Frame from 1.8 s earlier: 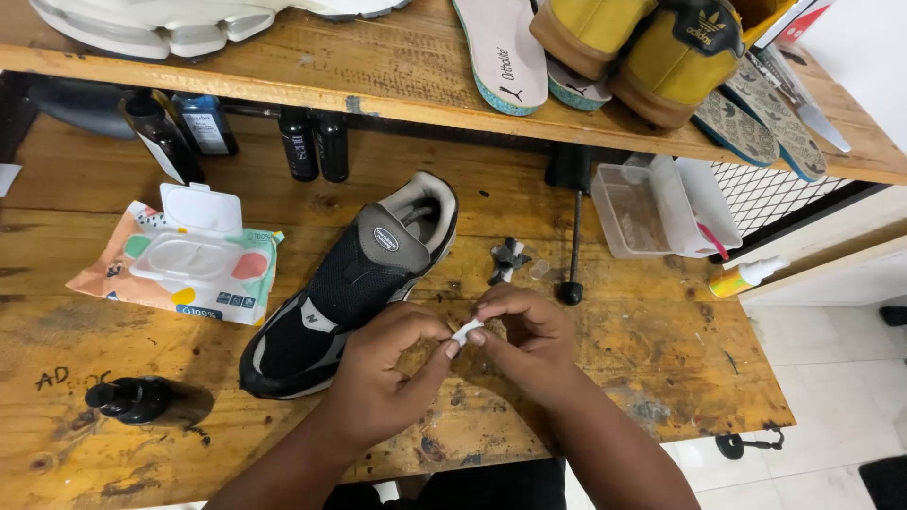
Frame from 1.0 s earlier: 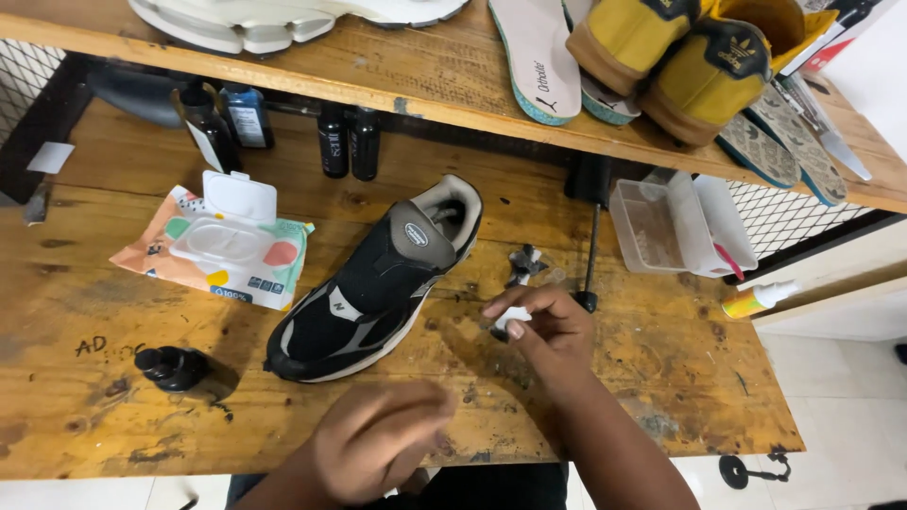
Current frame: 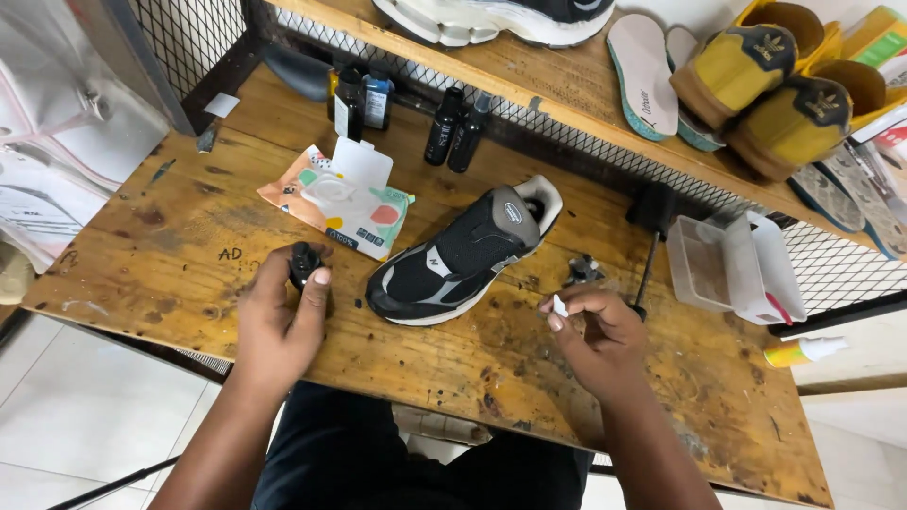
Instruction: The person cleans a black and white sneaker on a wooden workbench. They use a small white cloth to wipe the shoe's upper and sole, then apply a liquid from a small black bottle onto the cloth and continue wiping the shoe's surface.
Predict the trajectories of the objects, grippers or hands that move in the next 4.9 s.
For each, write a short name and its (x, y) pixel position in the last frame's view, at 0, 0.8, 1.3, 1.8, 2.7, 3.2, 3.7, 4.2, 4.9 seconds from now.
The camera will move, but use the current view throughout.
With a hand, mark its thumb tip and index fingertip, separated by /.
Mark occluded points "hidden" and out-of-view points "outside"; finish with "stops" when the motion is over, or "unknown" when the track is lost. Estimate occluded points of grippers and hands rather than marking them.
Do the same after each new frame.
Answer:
small white cloth: (558, 306) (530, 461) (519, 483) (507, 492) (502, 492) (498, 490) (499, 491) (501, 495) (506, 491)
small black spray bottle: (305, 266) (484, 484) (484, 490) (489, 497) (483, 498) (481, 493) (481, 494) (483, 492) (485, 486)
left hand: (315, 274)/(319, 252) (501, 495)/(497, 488) (506, 499)/(494, 485) (509, 506)/(496, 483) (509, 499)/(483, 487) (504, 497)/(480, 483) (504, 501)/(481, 485) (502, 500)/(482, 486) (499, 495)/(487, 482)
right hand: (554, 312)/(564, 316) (525, 467)/(535, 464) (515, 492)/(523, 480) (513, 493)/(508, 488) (508, 498)/(504, 485) (503, 497)/(501, 485) (502, 496)/(500, 488) (506, 497)/(503, 491) (513, 493)/(507, 488)

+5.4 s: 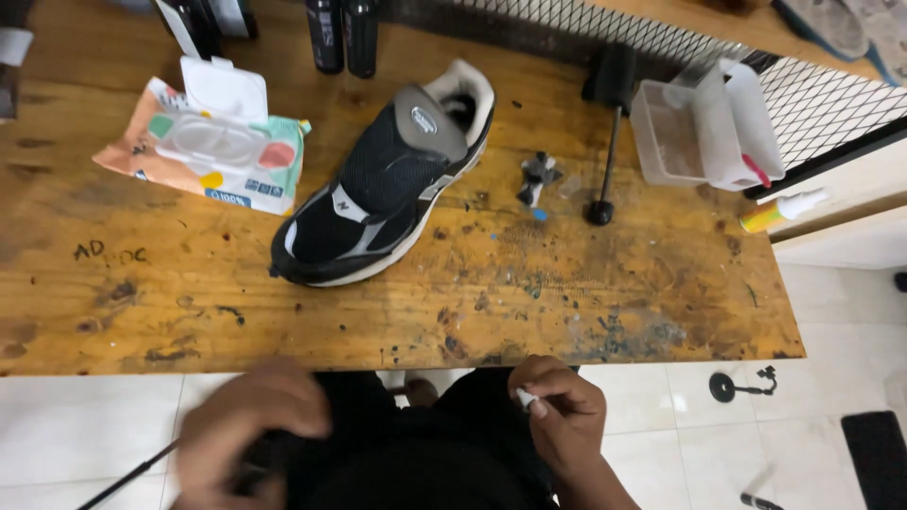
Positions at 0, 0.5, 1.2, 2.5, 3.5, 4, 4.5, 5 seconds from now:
black and white sneaker: (383, 184) (383, 184) (383, 184) (383, 184) (389, 200) (385, 202) (390, 205) (394, 210)
small white cloth: (526, 398) (560, 352) (560, 335) stops
small black spray bottle: (262, 460) (33, 275) (45, 249) (81, 219) stops
left hand: (283, 466)/(318, 431) outside/(38, 252) (36, 220)/(40, 209) (122, 310)/(129, 319) (441, 139)/(410, 149) (383, 157)/(418, 136) (387, 187)/(413, 150) (386, 216)/(412, 165)
right hand: (533, 398)/(527, 391) (563, 361)/(565, 348) (560, 344)/(563, 330) stops

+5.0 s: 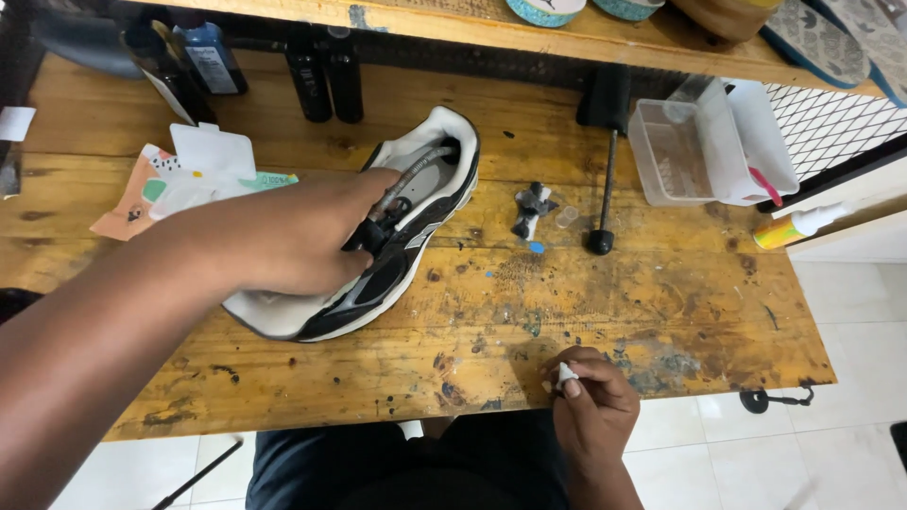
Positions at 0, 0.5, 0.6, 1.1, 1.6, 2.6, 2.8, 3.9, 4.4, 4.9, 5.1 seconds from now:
black and white sneaker: (380, 252) (385, 246) (388, 243) (377, 250) (374, 249) (377, 234) (378, 232) (376, 245) (372, 272) (375, 286) (371, 285)
small white cloth: (565, 374) (564, 370) (562, 371) (563, 370) (566, 373) (563, 370) (557, 367) (538, 220) (563, 195) (543, 211) (532, 217)
left hand: (369, 263)/(397, 204) (397, 190)/(382, 199) (386, 179)/(378, 188) (389, 183)/(389, 202) (357, 208)/(380, 205) (300, 208)/(327, 199) (344, 160)/(364, 148) (405, 184)/(386, 181) (369, 190)/(362, 215) (384, 199)/(378, 219) (381, 199)/(376, 215)
right hand: (565, 381)/(570, 368) (564, 377)/(568, 367) (564, 376)/(567, 366) (564, 377)/(567, 366) (566, 380)/(572, 368) (564, 378)/(566, 365) (560, 372)/(562, 360) (548, 232)/(551, 215) (568, 205)/(576, 188) (553, 215)/(547, 198) (544, 224)/(537, 204)

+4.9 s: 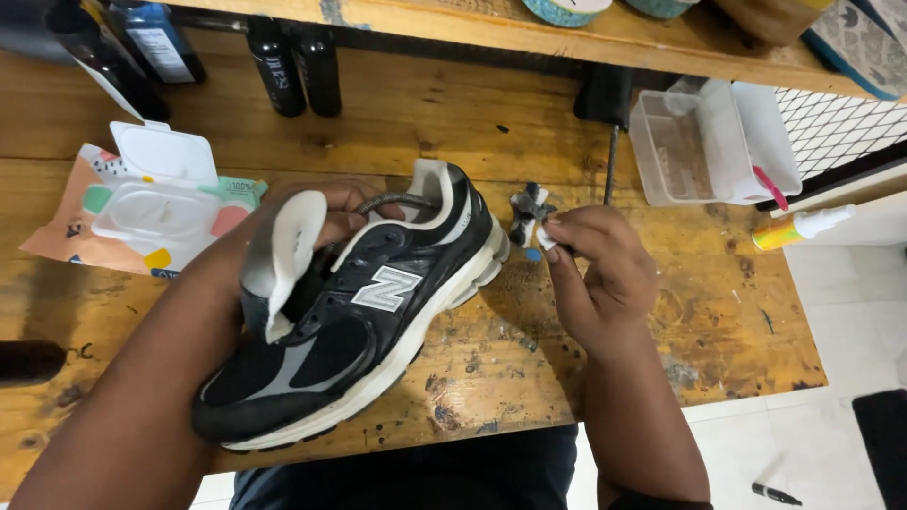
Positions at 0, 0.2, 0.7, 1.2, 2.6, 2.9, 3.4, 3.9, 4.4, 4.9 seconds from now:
black and white sneaker: (357, 309) (353, 306) (358, 307) (360, 312) (353, 316) (352, 326) (359, 351) (364, 355) (359, 330) (355, 321)
small white cloth: (544, 235) (531, 240) (520, 258) (472, 289) (512, 219) (535, 218) (578, 242) (555, 254) (506, 275) (429, 320)
left hand: (365, 218)/(359, 239) (362, 214)/(356, 232) (368, 212)/(365, 232) (373, 216)/(370, 226) (388, 240)/(394, 245) (373, 266)/(383, 269) (356, 286)/(370, 288) (364, 294)/(380, 296) (368, 263)/(389, 242) (363, 255)/(386, 240)
right hand: (554, 239)/(549, 222) (544, 246)/(538, 227) (534, 252)/(520, 245) (491, 281)/(475, 286) (529, 222)/(519, 216) (548, 226)/(543, 219) (587, 244)/(583, 238) (567, 257)/(563, 251) (523, 277)/(519, 273) (448, 318)/(440, 316)

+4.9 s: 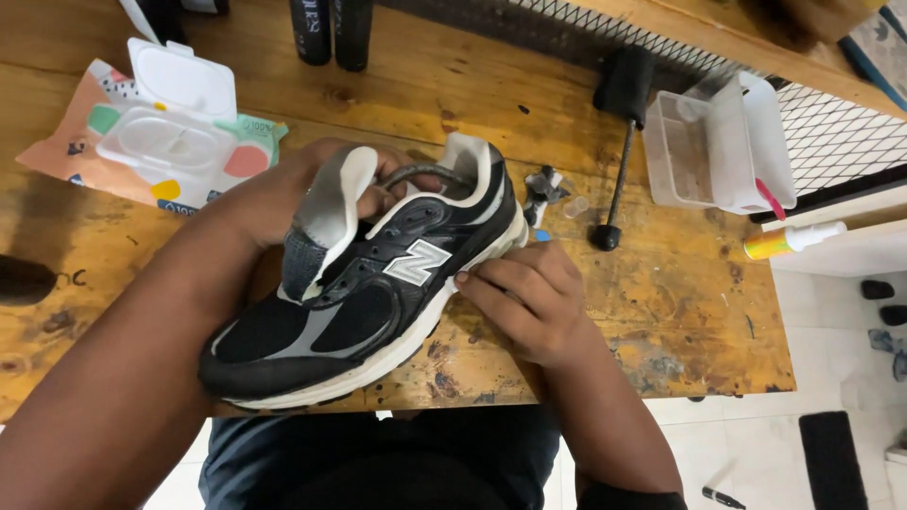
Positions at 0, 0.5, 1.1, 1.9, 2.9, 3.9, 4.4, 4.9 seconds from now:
small white cloth: (452, 282) (445, 283) (449, 281) (444, 286) (441, 287) (439, 291) (435, 296) (446, 282)
left hand: (385, 213)/(407, 202) (401, 188)/(420, 201) (401, 201)/(419, 204) (402, 204)/(426, 204) (404, 204)/(419, 205) (402, 203)/(430, 197) (405, 204)/(438, 191) (405, 202)/(439, 188)
right hand: (472, 282)/(463, 279) (465, 287)/(453, 282) (458, 284)/(455, 280) (449, 291)/(451, 282) (454, 287)/(450, 282) (449, 291)/(446, 285) (439, 292)/(448, 289) (451, 286)/(453, 282)

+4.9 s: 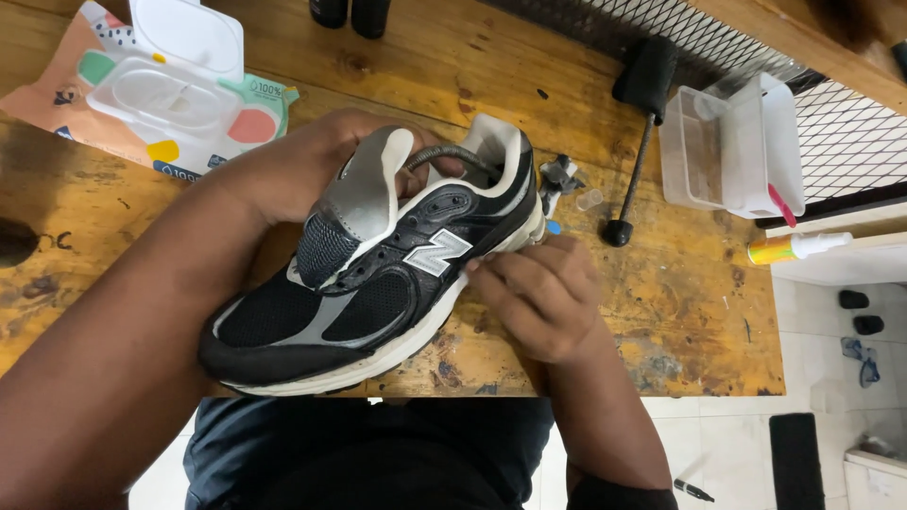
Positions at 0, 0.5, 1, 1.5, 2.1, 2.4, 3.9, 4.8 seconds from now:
small white cloth: (465, 272) (467, 272) (454, 283) (454, 284) (452, 286) (452, 286) (448, 291) (558, 255)
left hand: (426, 185)/(460, 172) (430, 182)/(460, 173) (429, 183)/(458, 177) (430, 180)/(458, 176) (427, 183)/(458, 175) (430, 183)/(459, 171) (423, 173)/(461, 171) (426, 206)/(463, 182)
right hand: (469, 277)/(471, 272) (470, 280)/(472, 273) (464, 281)/(466, 278) (462, 282)/(468, 278) (460, 283)/(466, 279) (460, 279)/(466, 279) (458, 282)/(460, 281) (570, 250)/(567, 255)

